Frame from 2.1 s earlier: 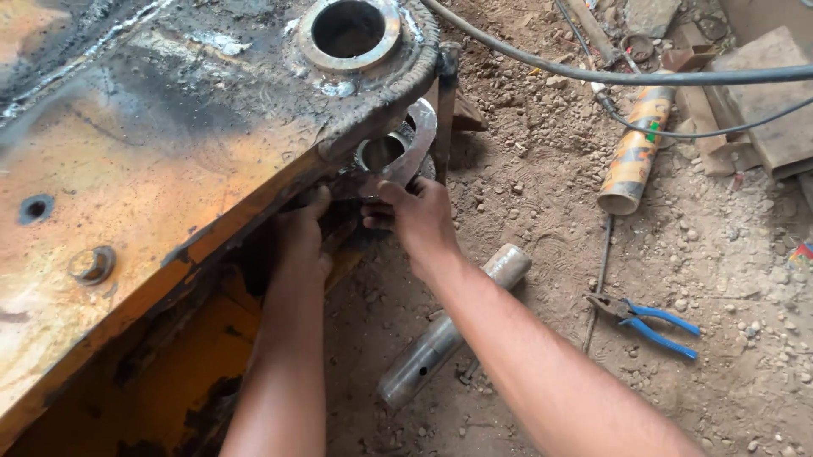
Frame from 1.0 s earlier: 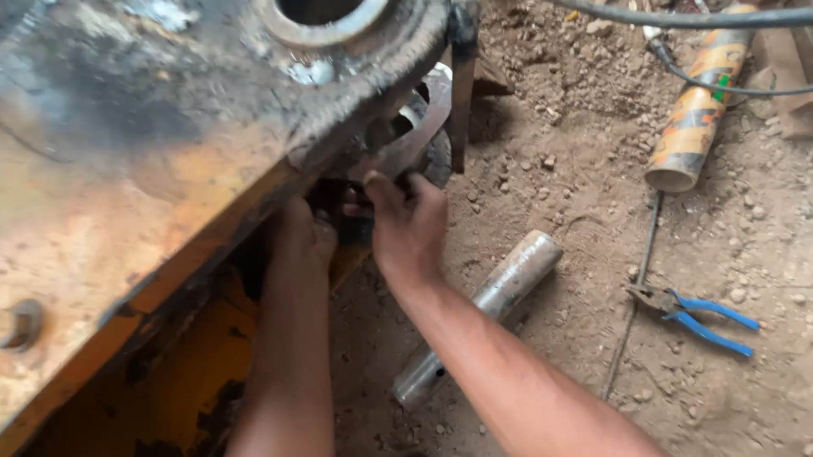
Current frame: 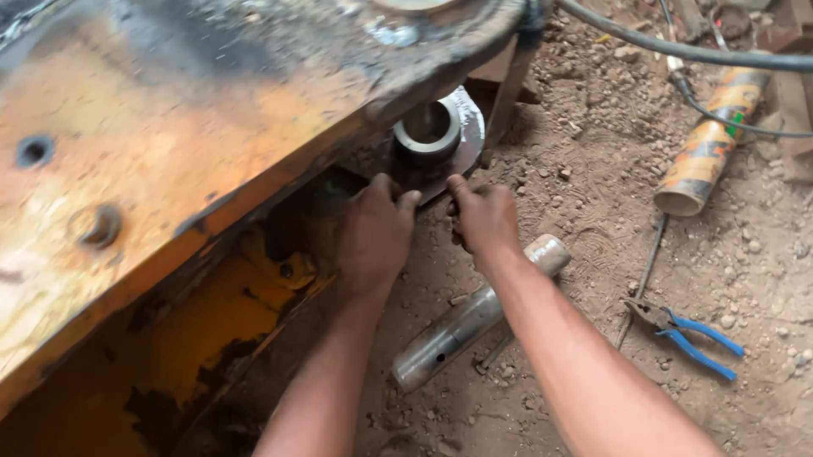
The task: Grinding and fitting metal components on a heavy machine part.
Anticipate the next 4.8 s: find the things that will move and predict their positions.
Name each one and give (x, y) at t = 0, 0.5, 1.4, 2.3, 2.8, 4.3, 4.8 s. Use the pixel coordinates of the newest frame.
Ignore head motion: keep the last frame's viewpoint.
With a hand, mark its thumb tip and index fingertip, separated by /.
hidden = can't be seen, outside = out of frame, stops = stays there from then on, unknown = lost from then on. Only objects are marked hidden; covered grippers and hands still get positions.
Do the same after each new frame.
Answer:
flat steel plate with a large hole: (426, 165) (420, 164) (410, 179) (400, 195) (414, 190) (401, 199) (401, 199)
left hand: (417, 193)/(395, 195) (409, 210)/(394, 213) (355, 194)/(355, 167) (396, 210)/(370, 170) (430, 212)/(389, 182) (412, 366)/(403, 378) (442, 432)/(439, 400)
right hand: (452, 176)/(450, 211) (444, 179)/(450, 198) (459, 238)/(445, 176) (552, 98)/(545, 99) (465, 103)/(468, 101) (497, 324)/(491, 309) (524, 406)/(517, 379)

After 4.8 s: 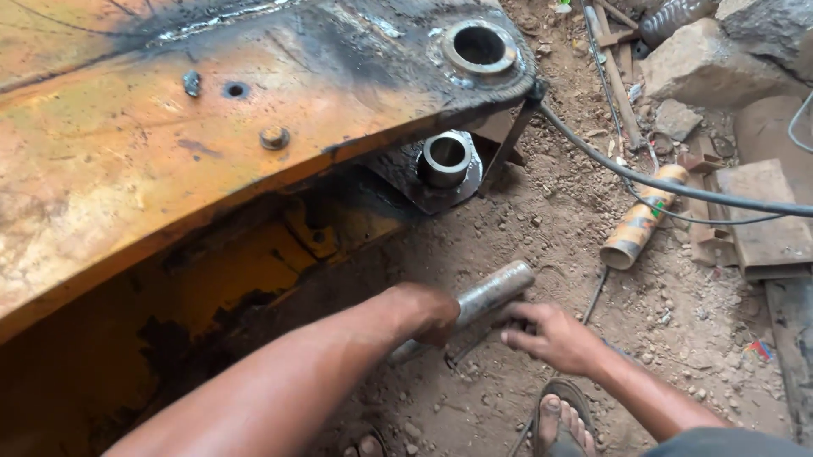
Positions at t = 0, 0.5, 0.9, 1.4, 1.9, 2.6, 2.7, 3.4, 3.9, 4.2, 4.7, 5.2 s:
flat steel plate with a large hole: (429, 182) (429, 182) (437, 198) (447, 193) (445, 194) (444, 193) (443, 192) (456, 184) (467, 178) (457, 180) (453, 185) (458, 189)
left hand: (444, 338)/(442, 323) (450, 319)/(447, 311) (402, 226)/(393, 223) (429, 204)/(415, 213) (426, 206)/(417, 216) (424, 205)/(415, 211) (424, 205)/(416, 212) (434, 199)/(427, 211) (433, 197)/(435, 214) (439, 203)/(438, 213) (443, 204)/(436, 209) (444, 202)/(444, 209)
right hand: (505, 328)/(500, 315) (503, 324)/(493, 313) (539, 151)/(538, 144) (477, 122)/(474, 123) (466, 131)/(464, 136) (470, 137)/(468, 137) (471, 135)/(468, 133) (502, 142)/(504, 143) (501, 140)/(493, 146) (496, 141)/(489, 145) (490, 144)/(487, 148) (486, 158)/(486, 160)

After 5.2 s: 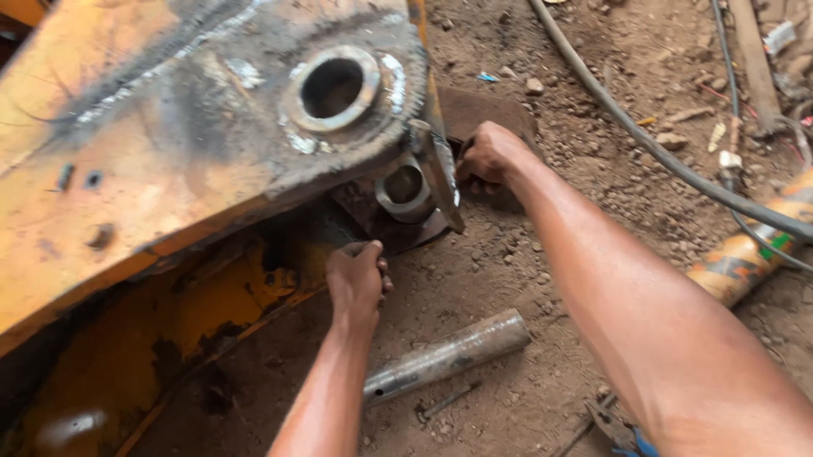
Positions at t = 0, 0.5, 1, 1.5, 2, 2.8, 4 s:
flat steel plate with a large hole: (396, 226) (398, 223) (401, 221) (406, 224) (398, 217) (277, 319) hidden
left hand: (373, 244)/(380, 250) (379, 243)/(382, 255) (379, 241)/(376, 256) (379, 231)/(380, 248) (379, 231)/(376, 240) (215, 297)/(239, 300) unknown
right hand: (456, 177)/(458, 179) (457, 184)/(463, 186) (464, 166)/(459, 178) (458, 157)/(454, 177) (451, 158)/(445, 171) (451, 137)/(459, 152) (688, 41)/(675, 54)

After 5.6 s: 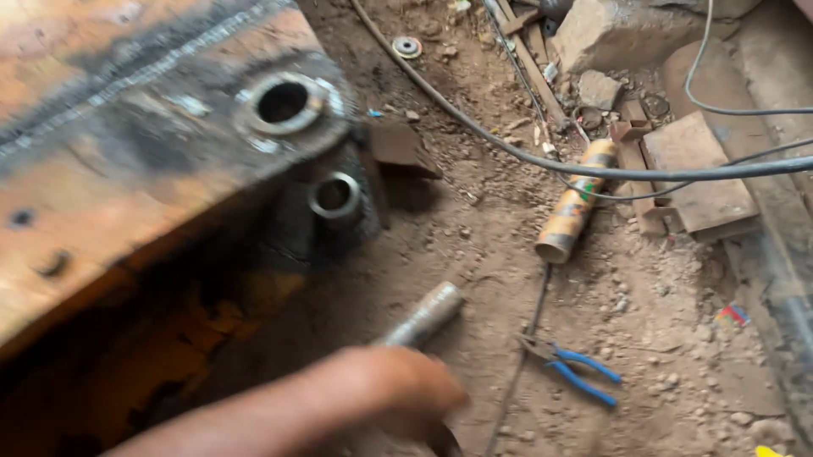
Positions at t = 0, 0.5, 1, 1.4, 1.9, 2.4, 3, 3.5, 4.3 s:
steel pivot pin: (417, 324) (417, 324) (417, 324) (417, 324) (417, 324) (417, 324) (417, 324) (417, 324) (340, 273)
blue-handled pliers: (565, 364) (565, 364) (565, 364) (565, 364) (565, 364) (565, 364) (520, 379) (433, 404) (456, 268)
left hand: (444, 444)/(437, 417) (429, 432)/(426, 434) outside (308, 341)/(295, 327) (346, 343)/(343, 321) (327, 403)/(330, 388) outside outside outside

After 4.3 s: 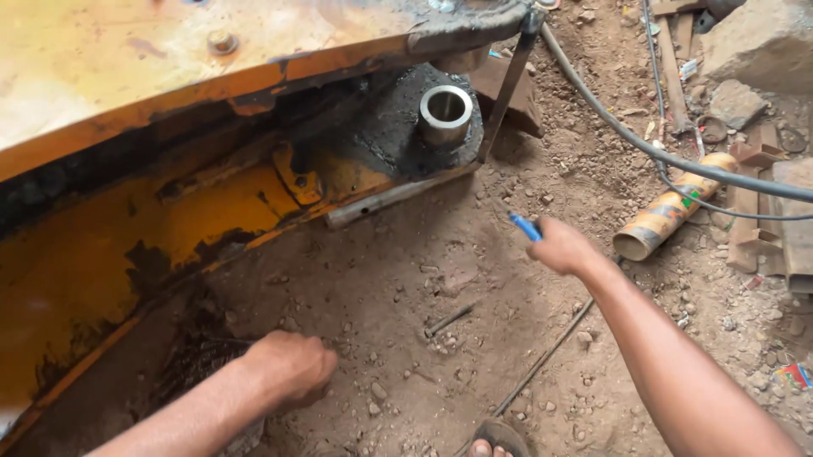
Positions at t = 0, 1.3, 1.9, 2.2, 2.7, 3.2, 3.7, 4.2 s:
steel pivot pin: (401, 194) (412, 216) (412, 233) stops
blue-handled pliers: (523, 226) (508, 228) (554, 248) (577, 284) stops
left hand: (327, 390)/(308, 375) (354, 410)/(341, 398) (327, 285)/(318, 276) (367, 258)/(360, 242) (374, 239)/(362, 233) (356, 261)/(351, 242) stops
right hand: (529, 253)/(531, 241) (511, 267)/(520, 229) (552, 273)/(556, 252) (591, 199)/(606, 185) (664, 115)/(674, 111) (658, 102)/(678, 86) (654, 108)/(675, 82) outside

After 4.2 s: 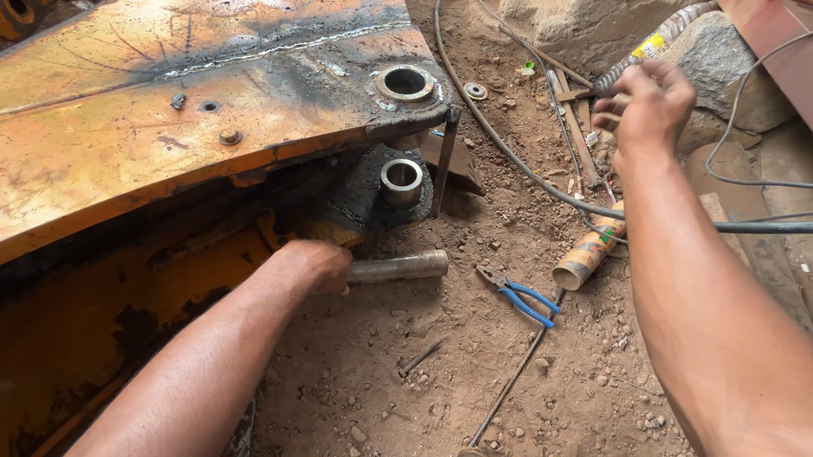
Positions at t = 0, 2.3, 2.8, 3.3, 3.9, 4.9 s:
grey angle grinder: hidden hidden hidden (763, 129) (406, 272) (259, 296)
left hand: (344, 290)/(337, 281) (335, 303)/(325, 289) (351, 300)/(339, 287) (687, 272)/(620, 168) (454, 301)/(442, 257) (246, 282)/(291, 254)
right hand: (629, 76)/(639, 65) outside unknown

